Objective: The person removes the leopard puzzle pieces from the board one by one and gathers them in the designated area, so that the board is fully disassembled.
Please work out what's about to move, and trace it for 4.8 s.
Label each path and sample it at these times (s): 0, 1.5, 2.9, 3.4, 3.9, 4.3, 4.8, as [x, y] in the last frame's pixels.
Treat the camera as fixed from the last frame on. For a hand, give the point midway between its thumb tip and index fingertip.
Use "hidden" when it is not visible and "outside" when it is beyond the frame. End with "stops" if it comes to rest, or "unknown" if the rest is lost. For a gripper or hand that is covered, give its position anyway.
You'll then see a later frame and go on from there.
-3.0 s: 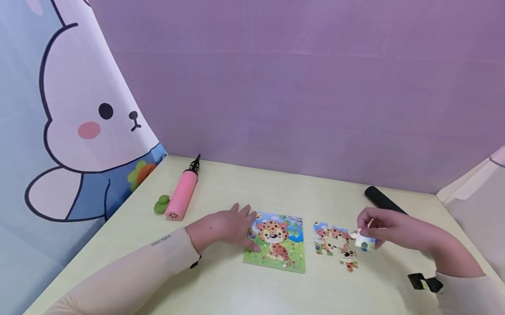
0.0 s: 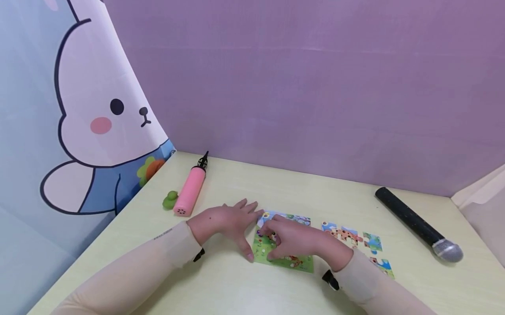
green grass corner puzzle piece: [264, 249] [265, 247] [273, 238] [306, 219] [328, 237] [332, 266] [334, 272]
right hand: [263, 249] [265, 247] [273, 234] [301, 215] [324, 232] [327, 261] [329, 267]

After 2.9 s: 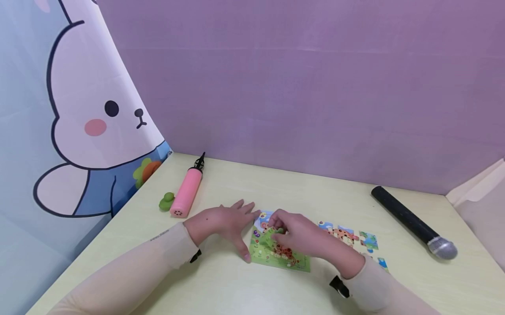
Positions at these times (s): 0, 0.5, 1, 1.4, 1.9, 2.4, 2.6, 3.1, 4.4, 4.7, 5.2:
green grass corner puzzle piece: [270, 238] [302, 219] [324, 237] [329, 266] [331, 272] stops
right hand: [269, 234] [297, 215] [320, 231] [324, 260] [325, 266] [323, 252] [319, 246] [297, 230] [275, 256] [275, 254] [274, 252]

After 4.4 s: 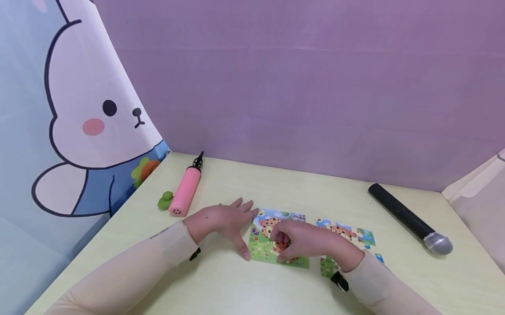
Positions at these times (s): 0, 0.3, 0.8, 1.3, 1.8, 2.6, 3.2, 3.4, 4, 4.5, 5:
leopard body puzzle piece: [279, 249] [277, 248] [275, 246] [277, 244] [294, 232] [330, 238] [355, 276] stops
right hand: [273, 253] [274, 251] [273, 249] [273, 249] [289, 229] [325, 233] [350, 274] [350, 275] [346, 258] [331, 226] [306, 222]

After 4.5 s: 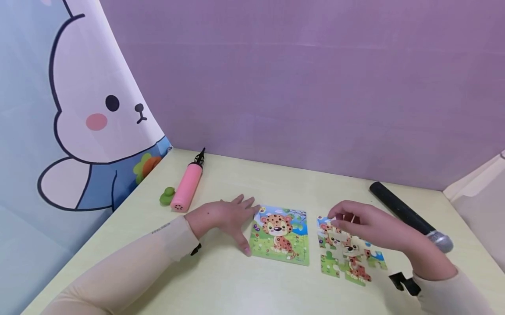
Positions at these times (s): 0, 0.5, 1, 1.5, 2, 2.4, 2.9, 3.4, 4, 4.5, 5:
green corner puzzle piece with leopard tail: [298, 251] [298, 251] [298, 251] [298, 251] [298, 248] [299, 247] [298, 245] [305, 242] [348, 249] [386, 271] hidden
right hand: [331, 223] [307, 219] [291, 231] [290, 246] [291, 250] [292, 249] [293, 246] [305, 239] [352, 245] [386, 264] unknown

